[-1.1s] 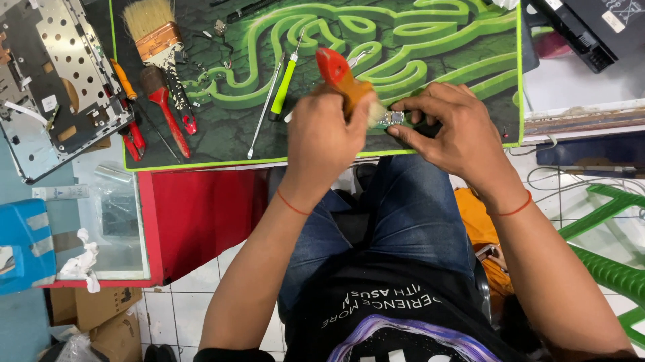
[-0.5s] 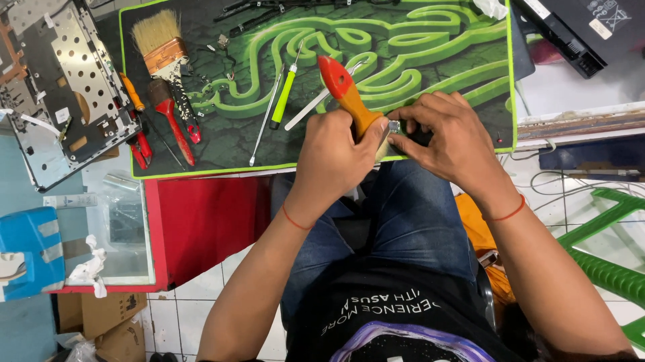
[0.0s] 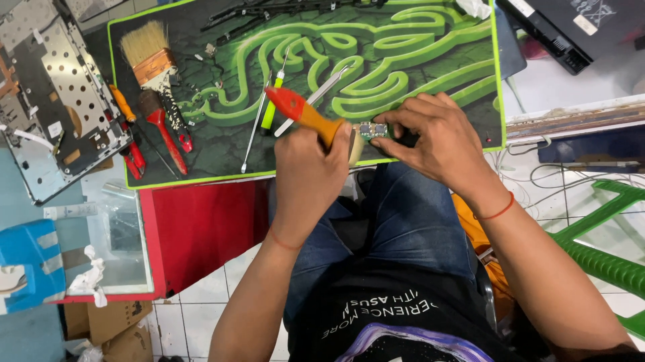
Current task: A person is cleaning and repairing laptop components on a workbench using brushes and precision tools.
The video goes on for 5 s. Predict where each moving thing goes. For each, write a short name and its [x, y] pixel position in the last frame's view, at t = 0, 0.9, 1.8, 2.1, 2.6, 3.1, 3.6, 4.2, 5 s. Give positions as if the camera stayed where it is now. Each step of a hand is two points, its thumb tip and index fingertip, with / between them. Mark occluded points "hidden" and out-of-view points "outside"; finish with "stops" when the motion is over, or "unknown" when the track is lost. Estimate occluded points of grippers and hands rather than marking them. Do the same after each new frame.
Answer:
paintbrush with orange and red handle: [317, 123] [331, 96] [107, 256] [107, 293] [122, 286] [124, 288] [126, 286] stops
small green circuit board with port: [373, 130] [372, 134] [373, 131] [346, 39] outside outside stops
white ribbon cable with tiny board: [38, 139] [38, 139] [38, 139] [38, 139] [38, 139] [38, 139] [42, 140] outside [184, 6]
left hand: [344, 127]/[328, 160] [373, 106]/[369, 110] [133, 233]/[145, 229] [133, 276]/[137, 274] [143, 268]/[156, 285] [139, 269]/[147, 269] [141, 269]/[146, 268] [142, 269]/[149, 268] [146, 269]/[155, 268]
right hand: [375, 140]/[377, 124] [371, 144]/[400, 139] [378, 145]/[380, 127] [354, 58]/[356, 30] outside [116, 124]/[116, 119] [68, 137]/[65, 133] [20, 102]/[34, 108] [120, 55]/[135, 48]

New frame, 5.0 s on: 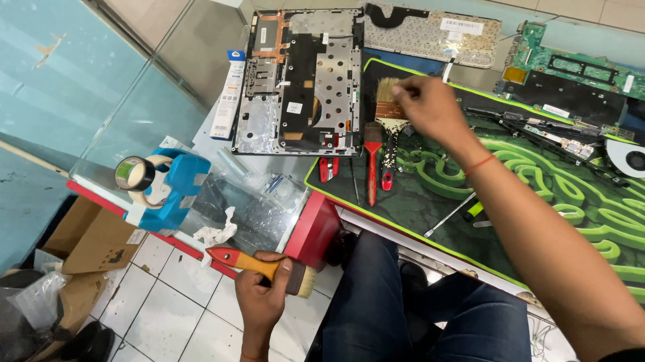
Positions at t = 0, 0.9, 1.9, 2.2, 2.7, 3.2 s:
paintbrush with orange and red handle: [262, 267] [245, 269] [449, 309] [444, 301] [421, 258] [561, 327]
black and silver laptop chassis: [300, 82] [517, 167] [614, 306] [584, 294] [595, 276] [590, 268]
left hand: [285, 260]/[288, 263] [272, 262]/[276, 272] [479, 324]/[472, 324] [472, 310]/[465, 314] [445, 260]/[434, 260] [604, 359]/[610, 335]
right hand: [391, 90]/[394, 89] [499, 244]/[498, 207] [520, 339]/[528, 327] [504, 337]/[506, 325] outside/[544, 348] [584, 361]/outside

